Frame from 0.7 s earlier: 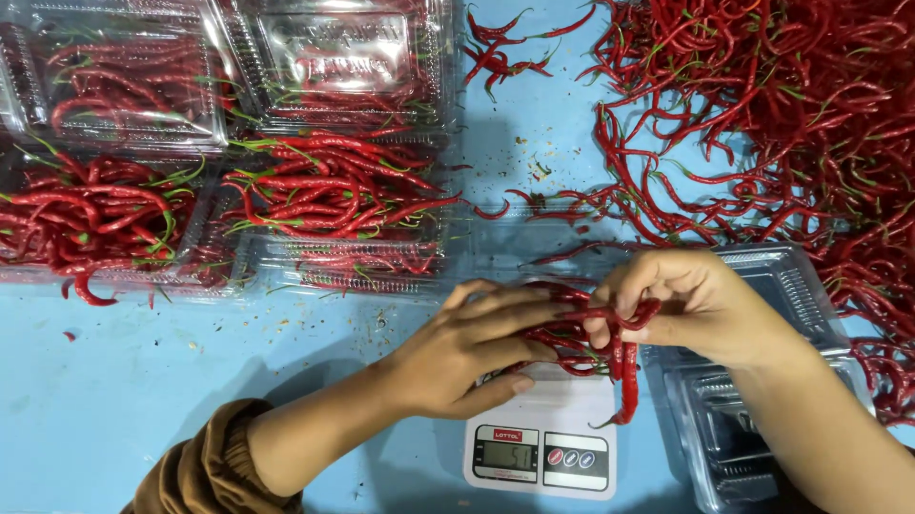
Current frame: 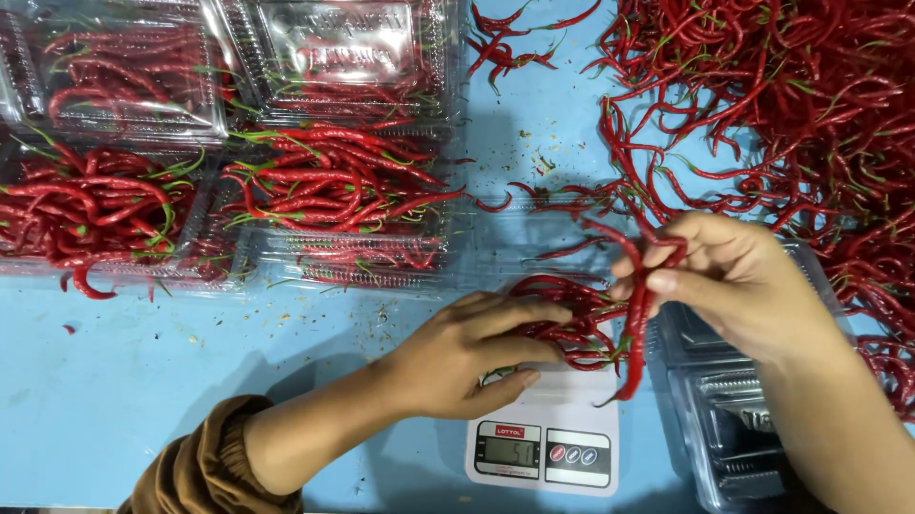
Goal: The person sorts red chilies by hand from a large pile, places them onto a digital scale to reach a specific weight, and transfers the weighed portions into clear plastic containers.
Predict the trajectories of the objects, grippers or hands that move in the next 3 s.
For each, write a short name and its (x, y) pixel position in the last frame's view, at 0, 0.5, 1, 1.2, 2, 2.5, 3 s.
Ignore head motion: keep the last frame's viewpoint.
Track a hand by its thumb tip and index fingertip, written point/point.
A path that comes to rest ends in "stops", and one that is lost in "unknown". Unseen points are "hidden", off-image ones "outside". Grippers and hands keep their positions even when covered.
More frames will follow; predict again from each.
small bunch of red chilies: (639, 293) (670, 288) (672, 318) (724, 296) (610, 305) (640, 342) (634, 382)
left hand: (536, 371)/(558, 362) (538, 386)/(543, 372) (530, 410)/(539, 389) (539, 386)/(555, 369) (529, 348)/(549, 337) (528, 338)/(530, 340) (513, 328)/(527, 332)
right hand: (655, 280)/(654, 267) (687, 272)/(683, 254) (685, 312)/(681, 299) (744, 284)/(740, 261) (622, 308)/(624, 302) (642, 323)/(604, 316) (622, 368)/(572, 356)

